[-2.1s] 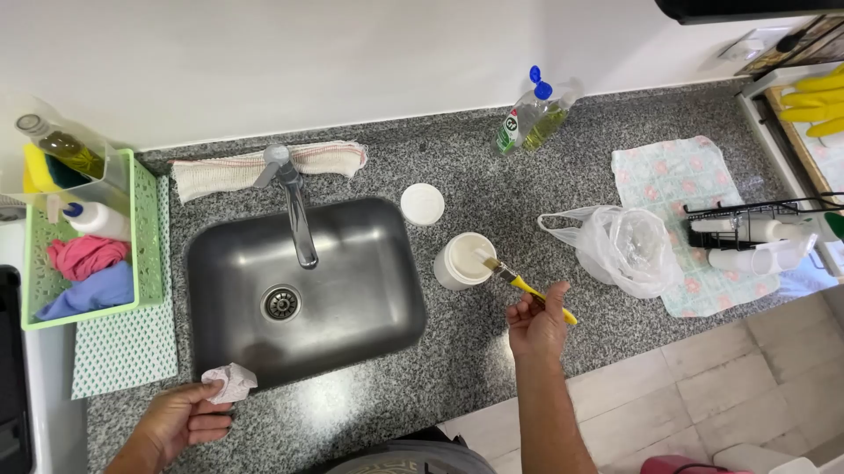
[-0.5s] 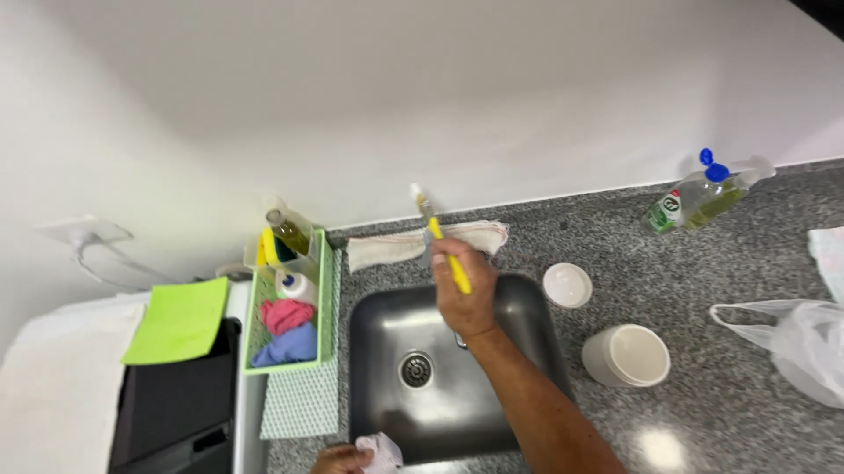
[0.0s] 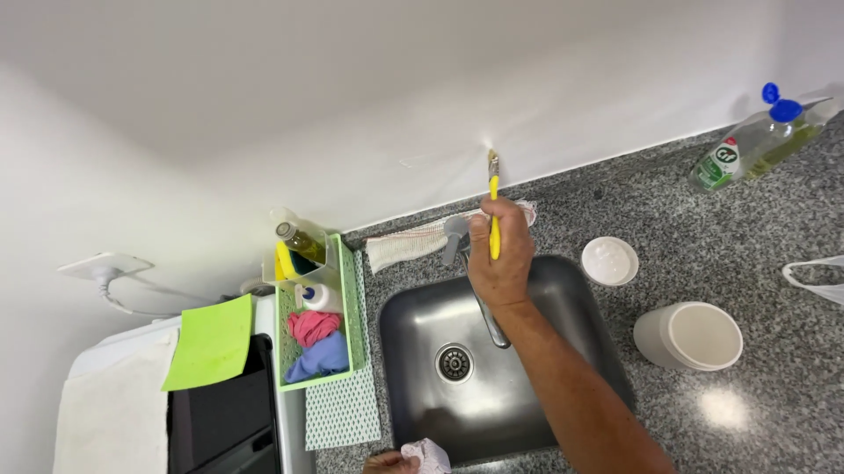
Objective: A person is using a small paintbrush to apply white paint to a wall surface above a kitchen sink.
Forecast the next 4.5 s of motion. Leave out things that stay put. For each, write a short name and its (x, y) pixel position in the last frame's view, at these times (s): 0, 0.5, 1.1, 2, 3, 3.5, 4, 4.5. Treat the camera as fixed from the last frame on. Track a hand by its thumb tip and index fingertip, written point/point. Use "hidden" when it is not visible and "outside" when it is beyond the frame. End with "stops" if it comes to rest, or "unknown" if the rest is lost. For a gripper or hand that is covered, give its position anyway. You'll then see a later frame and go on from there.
yellow-handled paintbrush: (494, 196) (358, 249) (476, 211) (460, 217) (409, 221) (500, 195) (364, 235) (521, 180)
right hand: (478, 219)/(484, 205) (356, 294)/(362, 276) (448, 255)/(466, 230) (440, 251)/(462, 239) (395, 263)/(414, 244) (483, 228)/(507, 213) (366, 274)/(371, 255) (503, 213)/(526, 199)

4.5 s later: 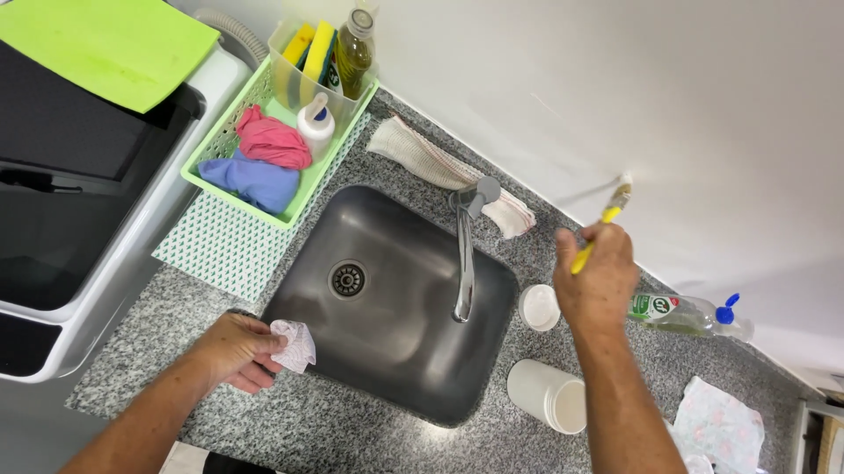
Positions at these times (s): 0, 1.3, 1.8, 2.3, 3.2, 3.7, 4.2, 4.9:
yellow-handled paintbrush: (604, 222) (461, 143) (587, 234) (462, 152) (673, 434) (600, 431) stops
right hand: (563, 231)/(587, 237) (422, 172)/(448, 163) (549, 243)/(570, 249) (431, 185)/(451, 174) (697, 464)/(704, 466) (613, 434)/(612, 442) (594, 418)/(600, 422) (606, 425)/(607, 422)

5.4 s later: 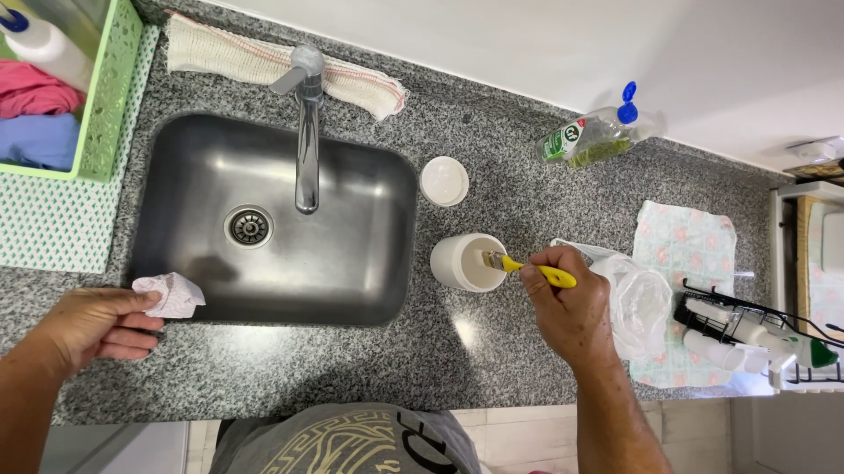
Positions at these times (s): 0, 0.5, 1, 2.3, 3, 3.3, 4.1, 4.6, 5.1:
yellow-handled paintbrush: (522, 269) (521, 265) (532, 255) (546, 262) (545, 261) (550, 263) (551, 270) (544, 271) (536, 280)
right hand: (528, 268)/(534, 267) (527, 266)/(530, 262) (549, 255)/(540, 248) (597, 240)/(566, 258) (582, 247)/(560, 252) (584, 253)/(567, 257) (601, 248)/(574, 269) (575, 262)/(562, 268) (569, 266)/(558, 285)

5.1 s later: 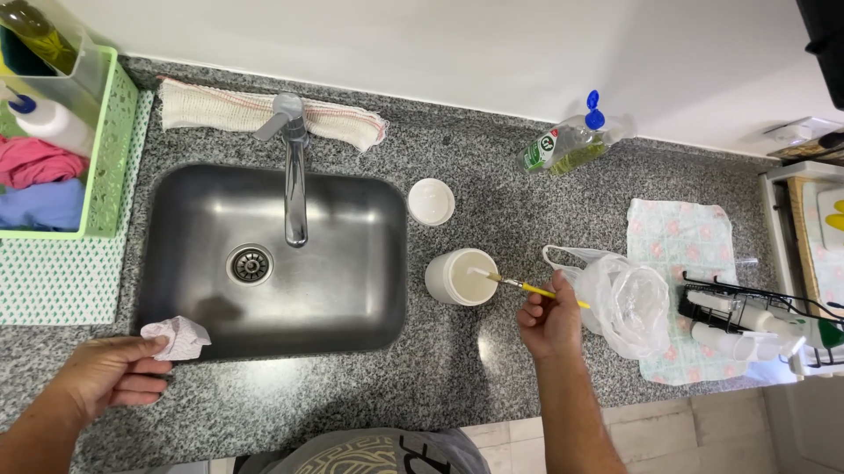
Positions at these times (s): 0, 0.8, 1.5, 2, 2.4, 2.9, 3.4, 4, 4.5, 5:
yellow-handled paintbrush: (527, 287) (524, 290) (531, 285) (518, 291) (512, 288) (535, 257) (310, 120) (297, 89) (244, 80) (326, 89)
crumpled paper towel: (177, 338) (177, 338) (177, 338) (178, 337) (179, 338) (176, 339) (168, 339) (175, 339) (161, 338) (149, 340)
left hand: (165, 343)/(164, 345) (165, 344)/(165, 346) (166, 345)/(165, 345) (167, 344)/(165, 345) (167, 343)/(167, 344) (165, 341)/(165, 347) (154, 340)/(159, 344) (163, 342)/(168, 341) (148, 344)/(156, 341) (139, 346)/(149, 350)
right hand: (557, 271)/(549, 290) (555, 278)/(542, 292) (549, 282)/(546, 285) (546, 280)/(538, 296) (540, 288)/(527, 296) (562, 266)/(557, 261) (321, 144)/(306, 133) (311, 112)/(315, 107) (250, 93)/(242, 81) (339, 104)/(336, 94)

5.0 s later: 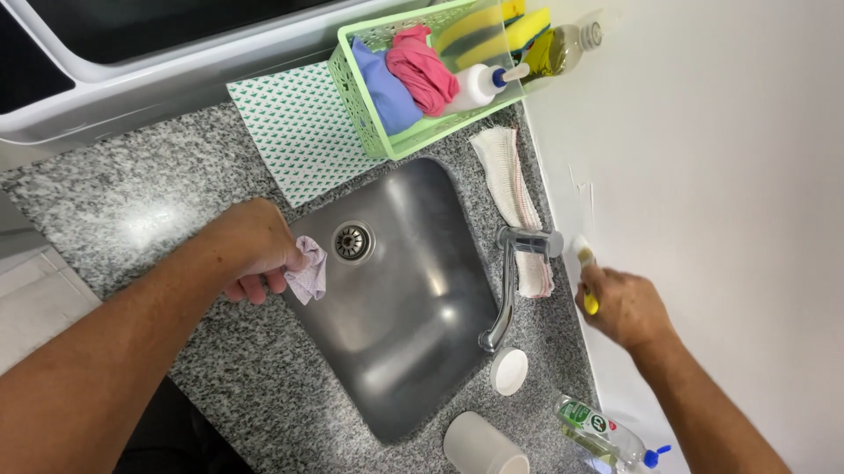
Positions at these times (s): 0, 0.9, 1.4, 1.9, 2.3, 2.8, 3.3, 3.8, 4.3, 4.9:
yellow-handled paintbrush: (587, 276) (587, 258) (572, 199) (593, 299) (571, 174) (590, 309) (577, 177) (590, 301) (584, 184) (585, 248)
right hand: (581, 292)/(589, 287) (577, 272)/(589, 268) (568, 200)/(576, 200) (593, 305)/(604, 301) (564, 186)/(570, 183) (594, 306)/(600, 310) (568, 190)/(575, 191) (594, 301)/(604, 303) (572, 200)/(578, 209) (587, 254)/(601, 242)

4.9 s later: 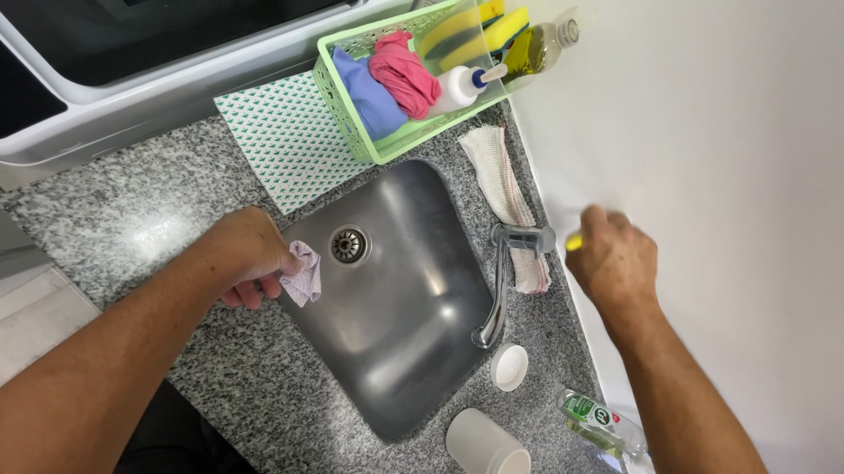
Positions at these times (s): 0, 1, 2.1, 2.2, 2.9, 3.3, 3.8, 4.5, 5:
yellow-handled paintbrush: (576, 241) (565, 219) (594, 147) (593, 147) (591, 198) (623, 210) (584, 256) (589, 312) (542, 168)
right hand: (579, 247)/(592, 234) (567, 227)/(582, 213) (588, 167)/(591, 162) (584, 175)/(589, 172) (607, 204)/(617, 193) (607, 233)/(617, 229) (594, 262)/(610, 255) (588, 315)/(603, 310) (530, 196)/(537, 182)

